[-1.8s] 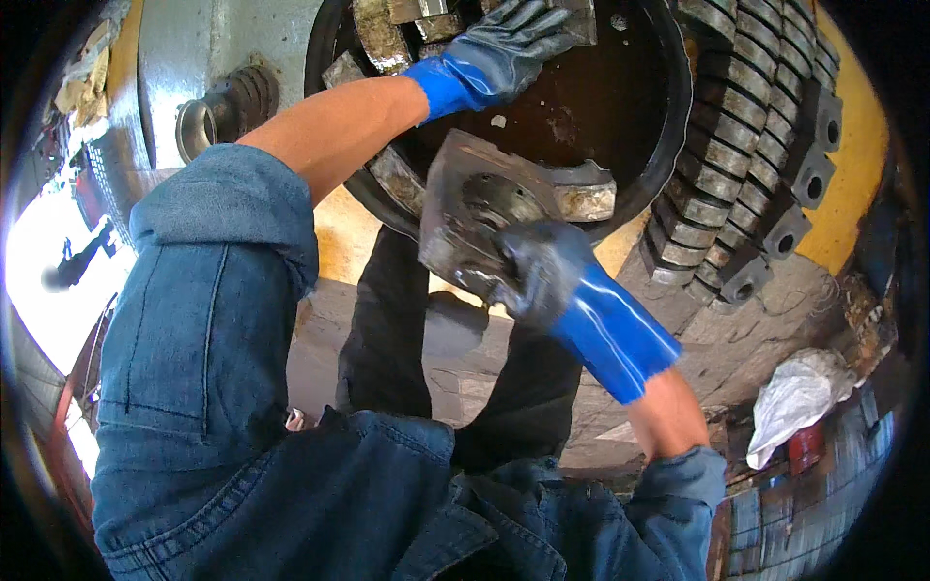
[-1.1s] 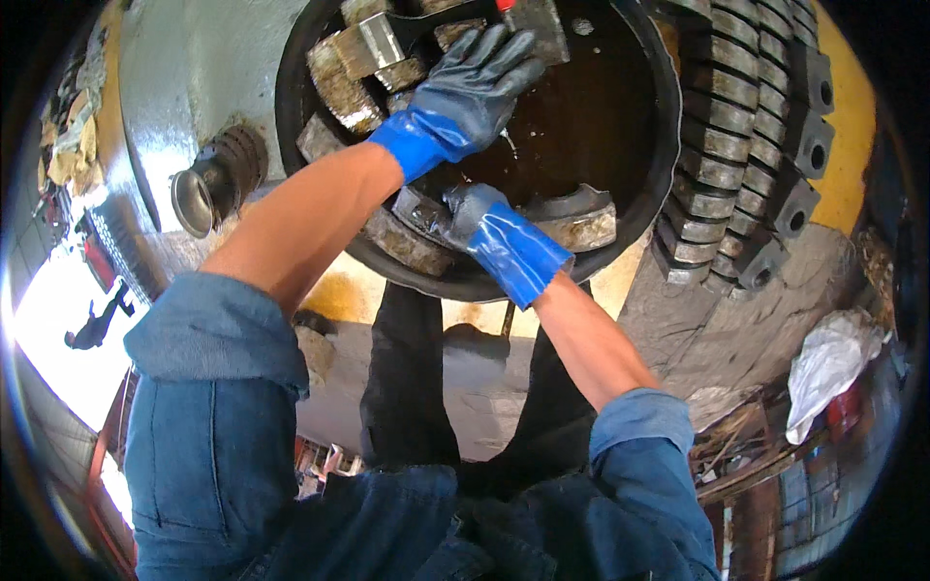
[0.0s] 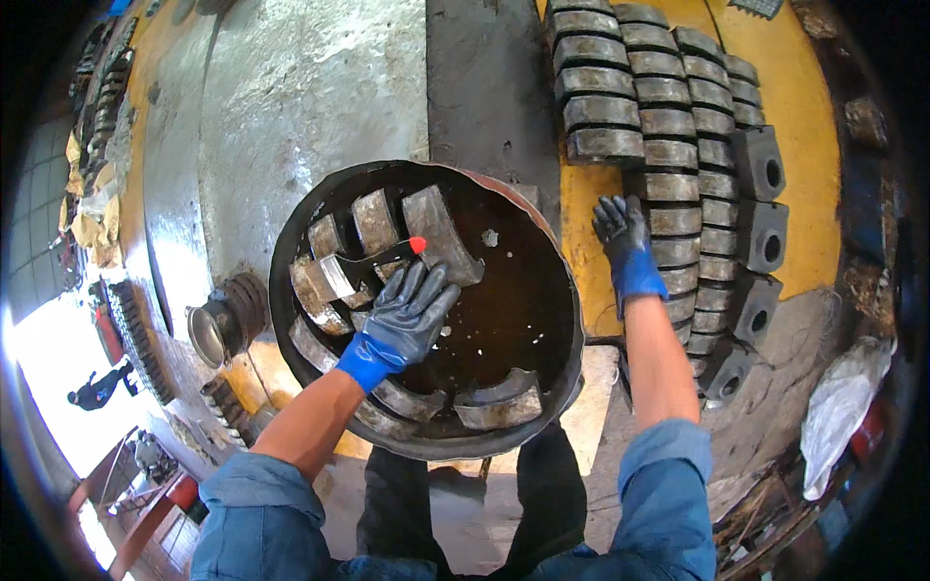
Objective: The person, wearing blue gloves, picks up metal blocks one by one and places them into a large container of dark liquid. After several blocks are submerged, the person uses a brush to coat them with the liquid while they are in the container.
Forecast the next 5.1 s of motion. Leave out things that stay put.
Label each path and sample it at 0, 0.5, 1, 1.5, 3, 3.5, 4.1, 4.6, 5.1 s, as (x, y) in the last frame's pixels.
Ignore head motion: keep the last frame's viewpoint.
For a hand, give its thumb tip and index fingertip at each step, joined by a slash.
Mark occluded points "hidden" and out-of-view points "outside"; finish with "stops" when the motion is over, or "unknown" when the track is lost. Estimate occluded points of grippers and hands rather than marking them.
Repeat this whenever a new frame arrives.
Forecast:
curved metal block: (604, 145) (604, 143) (604, 183) (616, 314) (450, 384) (443, 373) (453, 365) stops
left hand: (436, 321)/(453, 290) (432, 325)/(450, 292) (428, 316)/(453, 286) (438, 312)/(455, 281) (447, 314)/(463, 284) (443, 318)/(458, 284) (435, 315)/(455, 287) (442, 305)/(458, 277) (402, 372)/(401, 348)
right hand: (633, 201)/(616, 193) (624, 138)/(607, 133) (626, 179)/(609, 176) (640, 313)/(636, 312) (457, 392)/(468, 373) (443, 374)/(440, 349) (542, 320)/(534, 305) (591, 375)/(585, 350) (678, 398)/(662, 382)

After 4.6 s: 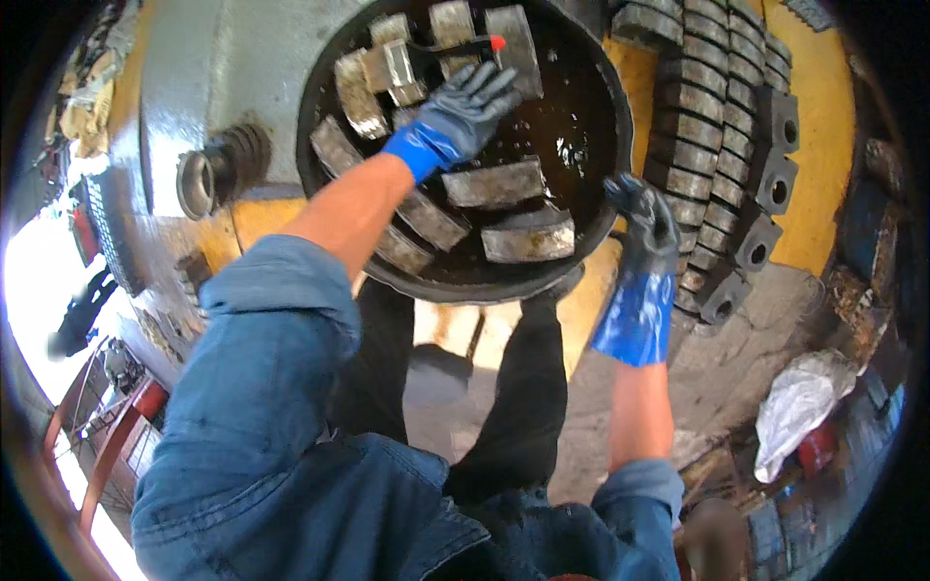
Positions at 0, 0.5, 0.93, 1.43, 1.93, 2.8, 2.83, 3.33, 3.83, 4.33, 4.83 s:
low stool with black round cushion: (436, 375) (436, 375) (436, 375) (428, 375) (428, 369) (302, 310) (293, 306) (190, 253) (272, 237) (478, 292) (420, 141)
left hand: (491, 121)/(516, 94) (442, 171)/(446, 146) (336, 215)/(320, 186) (340, 255)/(319, 237) (352, 295)/(340, 282) (162, 348)/(157, 348) (160, 353)/(155, 352) (140, 366)/(140, 364) (111, 335)/(104, 328) (97, 203)/(88, 180) unknown
right hand: (641, 200)/(633, 180) (691, 284)/(677, 266) (531, 284)/(523, 291) (477, 325)/(484, 331) (482, 332)/(480, 337) (394, 312)/(390, 315) (385, 312)/(383, 315) (289, 294)/(286, 296) (370, 304)/(358, 294) (411, 370)/(401, 353) (301, 262)/(296, 240)

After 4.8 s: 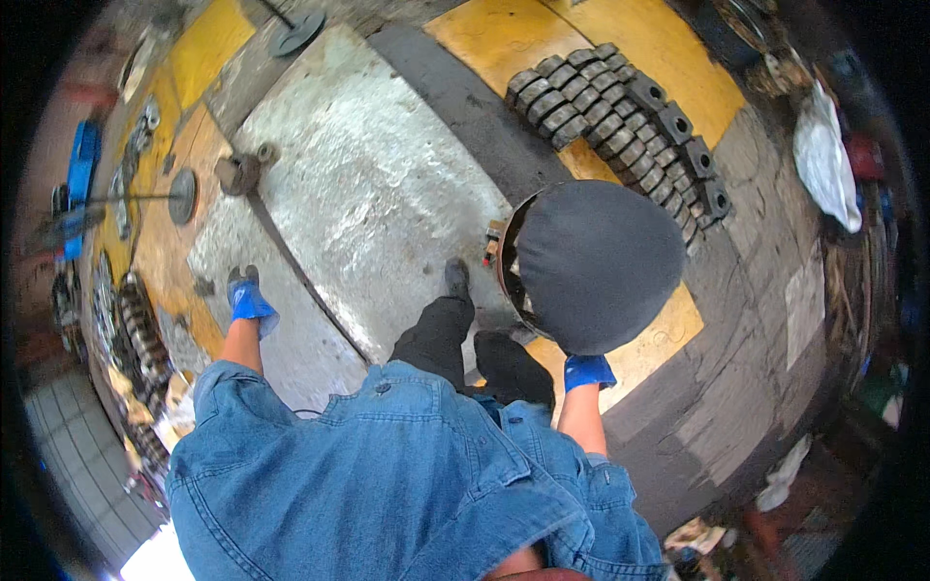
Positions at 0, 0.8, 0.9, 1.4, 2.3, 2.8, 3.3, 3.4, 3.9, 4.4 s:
low stool with black round cushion: (599, 266) (561, 258) (551, 262) (480, 275) (425, 171) (432, 147) (426, 136) (431, 138) (438, 143) (438, 143)
left hand: (258, 276)/(240, 268) (324, 92)/(312, 85) (344, 66)/(334, 58) (494, 24)/(497, 11) (582, 113)/(599, 111) (525, 150)/(542, 157) (465, 164)/(477, 172) (452, 166)/(463, 173) (408, 110)/(420, 117) (482, 162)/(498, 171)
right hand: (585, 339)/(575, 335) (533, 305)/(527, 297) (522, 304)/(517, 295) (455, 326)/(455, 316) (428, 236)/(422, 231) (434, 194)/(430, 192) (435, 179)/(431, 175) (429, 197)/(428, 191) (377, 142)/(373, 145) (429, 195)/(428, 202)

